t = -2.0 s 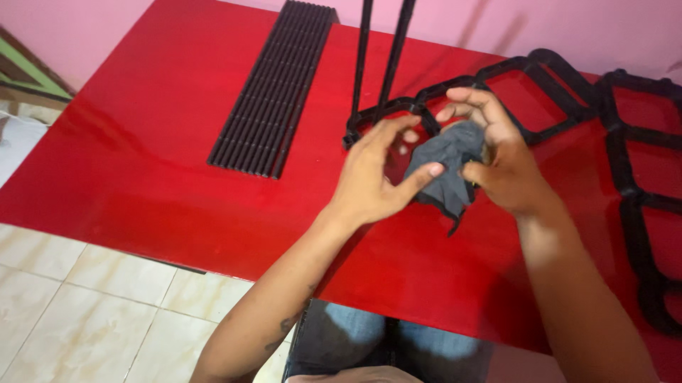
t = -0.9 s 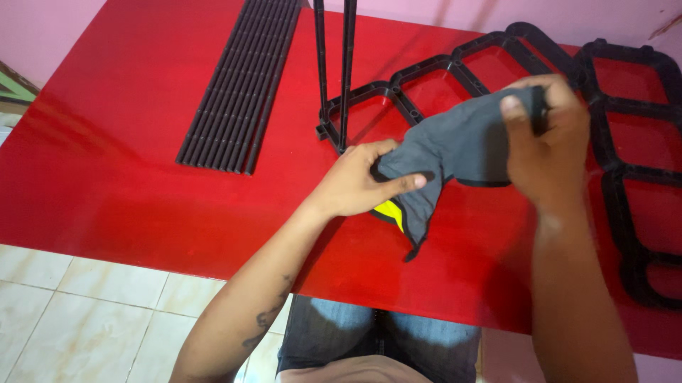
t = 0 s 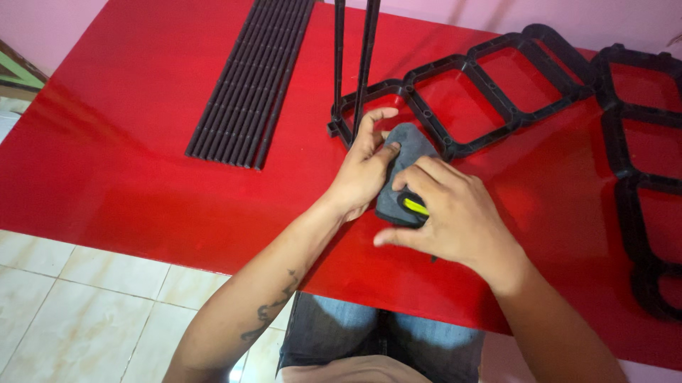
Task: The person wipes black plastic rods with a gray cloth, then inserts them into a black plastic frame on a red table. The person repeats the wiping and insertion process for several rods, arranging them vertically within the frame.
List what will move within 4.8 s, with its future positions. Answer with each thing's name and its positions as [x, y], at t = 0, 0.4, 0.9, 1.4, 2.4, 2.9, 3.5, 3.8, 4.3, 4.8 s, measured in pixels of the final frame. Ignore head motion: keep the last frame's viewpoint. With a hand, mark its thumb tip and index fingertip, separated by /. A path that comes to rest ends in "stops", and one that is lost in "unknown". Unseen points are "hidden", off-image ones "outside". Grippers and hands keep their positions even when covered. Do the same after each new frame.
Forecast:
gray and yellow cloth: [409, 176] [457, 181] [434, 164] [449, 155] [454, 148] [466, 131] [434, 157] [432, 160] [439, 113] [375, 99]
left hand: [398, 144]/[398, 111] [407, 151]/[415, 112] [402, 132]/[420, 123] [433, 184]/[418, 124] [431, 203]/[428, 95] [430, 167]/[423, 114] [441, 182]/[437, 126] [427, 177]/[434, 130] [364, 113]/[338, 61] [356, 107]/[359, 85]
right hand: [380, 238]/[403, 188] [488, 170]/[491, 132] [459, 141]/[472, 117] [474, 145]/[470, 124] [479, 161]/[471, 116] [503, 117]/[490, 107] [442, 145]/[434, 140] [436, 146]/[461, 132] [434, 100]/[457, 63] [364, 90]/[376, 78]

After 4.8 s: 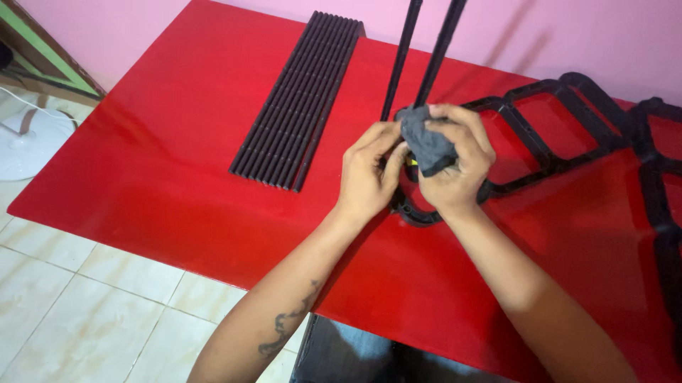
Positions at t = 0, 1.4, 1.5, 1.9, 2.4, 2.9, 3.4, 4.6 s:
gray and yellow cloth: [426, 140] [434, 118] [428, 125] [422, 138] [441, 128] [432, 134] [445, 123] [442, 122]
left hand: [404, 145]/[410, 124] [407, 163]/[401, 153] [403, 164]/[403, 148] [397, 172]/[388, 161] [414, 170]/[415, 118] [411, 149]/[418, 122] [413, 154]/[422, 115] [408, 155]/[422, 116]
right hand: [416, 131]/[430, 121] [429, 110]/[440, 98] [421, 118]/[432, 101] [413, 127]/[423, 117] [436, 127]/[447, 104] [429, 125]/[428, 105] [449, 124]/[451, 100] [440, 118]/[453, 103]

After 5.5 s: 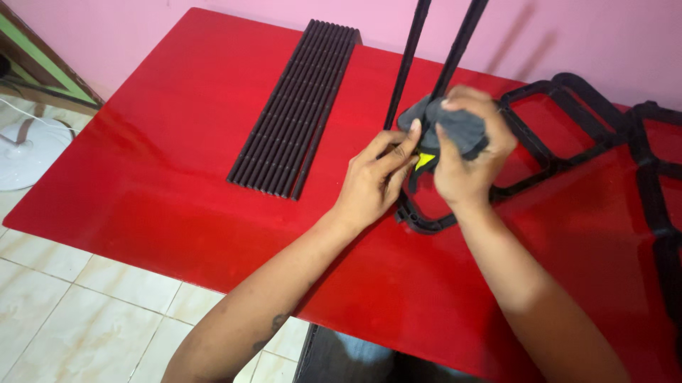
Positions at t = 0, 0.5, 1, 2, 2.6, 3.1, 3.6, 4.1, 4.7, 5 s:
gray and yellow cloth: [443, 128] [442, 125] [440, 125] [449, 118] [438, 139] [452, 132] [447, 148] [430, 168] [428, 175] [433, 162]
left hand: [414, 162]/[421, 128] [410, 163]/[421, 128] [407, 165]/[419, 129] [407, 170]/[425, 131] [403, 172]/[420, 136] [429, 115]/[435, 81] [438, 112]/[436, 95] [431, 123]/[428, 103] [428, 123]/[426, 108] [426, 117]/[420, 108]
right hand: [437, 122]/[449, 110] [436, 120]/[447, 112] [437, 121]/[451, 111] [453, 108]/[463, 95] [440, 125]/[444, 118] [452, 111]/[455, 100] [437, 127]/[448, 121] [418, 148]/[430, 140] [412, 151]/[417, 150] [414, 139]/[420, 140]

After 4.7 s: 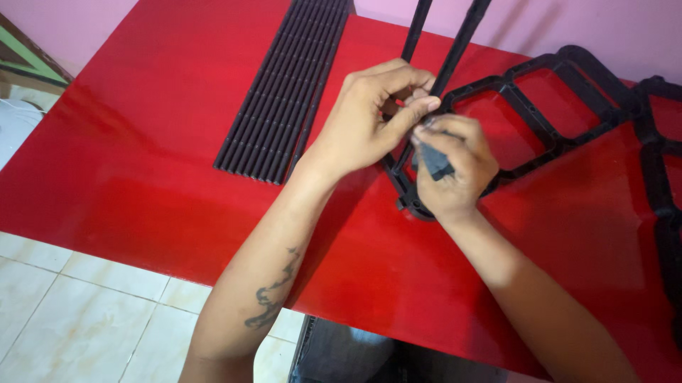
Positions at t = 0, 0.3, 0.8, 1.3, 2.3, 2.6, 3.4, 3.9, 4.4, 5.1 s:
gray and yellow cloth: [434, 160] [438, 145] [446, 119] [423, 156] [417, 165] [411, 174] [410, 172] [406, 169] [427, 170] [416, 190]
left hand: [437, 102]/[434, 85] [434, 95]/[426, 85] [433, 102]/[425, 85] [433, 108]/[434, 84] [417, 108]/[412, 110] [412, 113]/[405, 119] [371, 159]/[383, 140] [394, 179]/[383, 137] [398, 189]/[390, 152] [400, 188]/[389, 153]
right hand: [416, 133]/[422, 132] [418, 120]/[426, 121] [465, 86]/[460, 79] [431, 119]/[417, 111] [409, 149]/[415, 136] [400, 164]/[407, 151] [405, 178]/[391, 164] [413, 167]/[388, 155] [430, 154]/[407, 142] [421, 177]/[399, 165]

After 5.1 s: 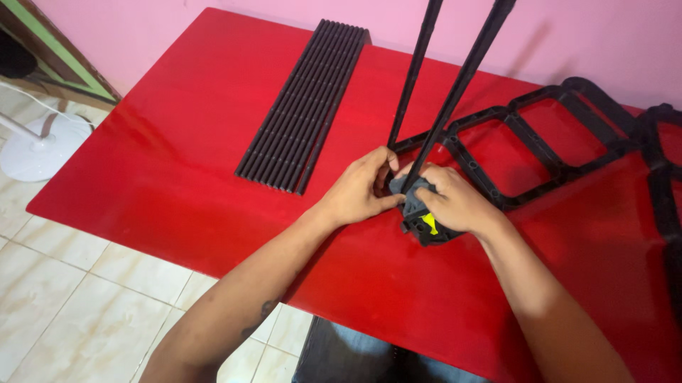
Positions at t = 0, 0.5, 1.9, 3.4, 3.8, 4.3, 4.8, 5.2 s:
gray and yellow cloth: [419, 204] [454, 162] [432, 155] [445, 108] [439, 119] [456, 86] [439, 120] [460, 78]
left hand: [402, 201]/[392, 168] [406, 203]/[403, 168] [405, 200]/[396, 171] [409, 195]/[388, 188] [402, 194]/[402, 183] [408, 194]/[402, 181] [410, 182]/[407, 171] [421, 181]/[405, 178]
right hand: [423, 192]/[403, 180] [460, 146]/[461, 120] [427, 142]/[429, 133] [445, 81]/[441, 77] [437, 106]/[454, 84] [455, 58]/[456, 60] [438, 97]/[442, 97] [466, 39]/[465, 43]

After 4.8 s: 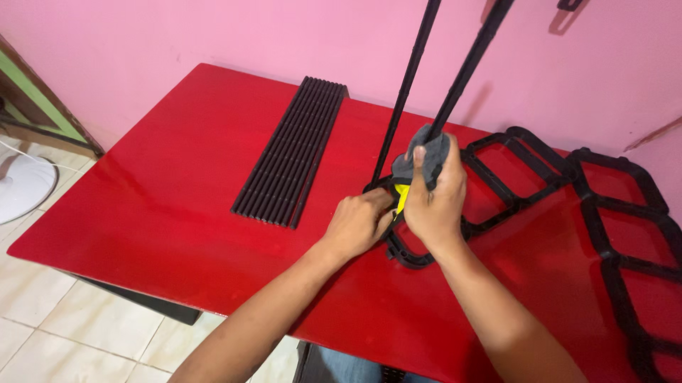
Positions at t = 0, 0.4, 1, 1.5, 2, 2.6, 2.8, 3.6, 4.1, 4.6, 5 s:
gray and yellow cloth: [419, 162] [433, 131] [453, 118] [485, 68] [474, 87] [479, 75] [501, 34] [512, 22] outside outside [519, 2]
left hand: [394, 214]/[391, 204] [404, 212]/[389, 211] [428, 173]/[415, 169] [432, 169]/[431, 155] [431, 172]/[433, 154] [434, 159]/[437, 142] [440, 147]/[441, 130] [448, 147]/[447, 133] [459, 147]/[450, 132] [455, 146]/[449, 134] [450, 147]/[446, 128]
right hand: [418, 145]/[420, 144] [436, 104]/[435, 106] [457, 92]/[451, 98] [494, 27]/[482, 34] [480, 52]/[473, 62] [482, 41]/[471, 52] outside/[502, 2] outside outside outside outside

